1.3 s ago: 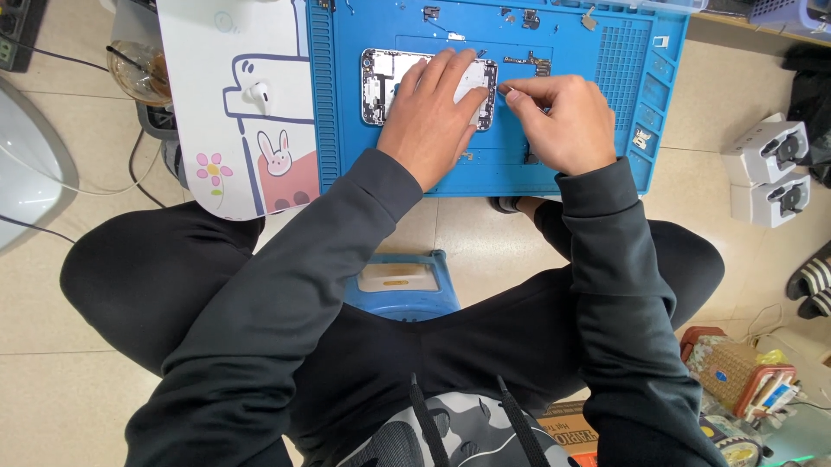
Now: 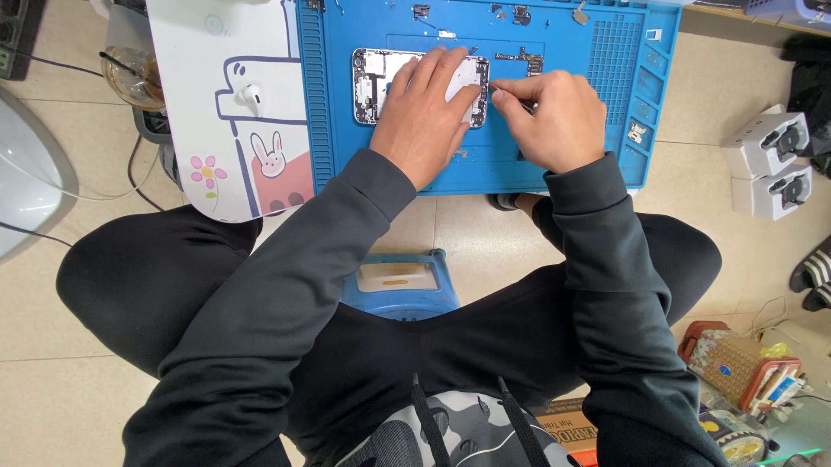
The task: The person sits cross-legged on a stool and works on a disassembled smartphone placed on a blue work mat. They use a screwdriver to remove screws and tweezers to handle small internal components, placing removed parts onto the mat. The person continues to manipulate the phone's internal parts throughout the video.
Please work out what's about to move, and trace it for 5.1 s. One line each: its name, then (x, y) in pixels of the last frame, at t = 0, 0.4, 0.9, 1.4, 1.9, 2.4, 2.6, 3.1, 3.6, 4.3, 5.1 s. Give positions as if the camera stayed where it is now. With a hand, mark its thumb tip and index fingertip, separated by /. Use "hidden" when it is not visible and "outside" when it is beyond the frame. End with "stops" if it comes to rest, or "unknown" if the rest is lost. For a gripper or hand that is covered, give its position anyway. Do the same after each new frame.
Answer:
opened silver smartphone housing: (421, 88) (420, 87) (420, 88) (418, 92) (420, 92) (420, 92) (419, 91) (420, 91) (420, 99) (500, 90) (509, 119)
metal tweezers: (517, 95) (516, 95) (516, 96) hidden hidden hidden hidden hidden (519, 97) (551, 107) (559, 116)
left hand: (466, 122)/(473, 87) (466, 122)/(473, 87) (466, 122)/(473, 87) (464, 124)/(483, 66) (467, 127)/(482, 65) (466, 125)/(471, 54) (466, 126)/(473, 54) (467, 126)/(479, 55) (460, 132)/(487, 54) (511, 86)/(520, 65) (523, 112)/(543, 111)
right hand: (499, 89)/(496, 86) (501, 88)/(496, 86) (499, 89)/(494, 87) (498, 84)/(529, 122) (497, 83)/(518, 125) (498, 81)/(529, 125) (499, 81)/(531, 125) (497, 82)/(528, 124) (484, 101)/(493, 101) (521, 90)/(528, 84) (563, 112)/(536, 93)

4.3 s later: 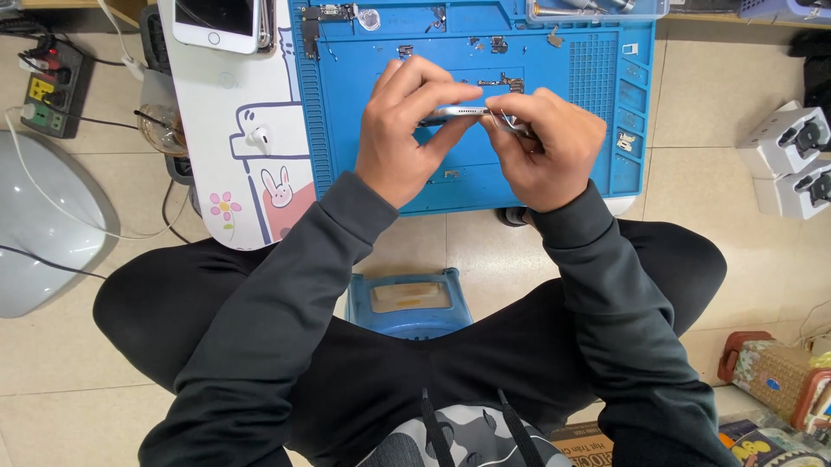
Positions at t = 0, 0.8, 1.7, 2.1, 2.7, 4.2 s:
opened silver smartphone housing: (465, 114) (474, 139) (474, 141) (475, 142) (466, 107) (419, 93)
metal tweezers: (514, 126) (520, 133) (517, 139) (517, 139) (541, 97) hidden
left hand: (474, 111)/(478, 92) (487, 132)/(503, 130) (488, 134)/(503, 132) (490, 135)/(504, 134) (478, 109)/(486, 90) (426, 102)/(425, 71)
right hand: (485, 113)/(490, 107) (523, 129)/(497, 114) (519, 138)/(499, 118) (520, 136)/(500, 118) (544, 111)/(521, 83) (384, 215)/(392, 217)

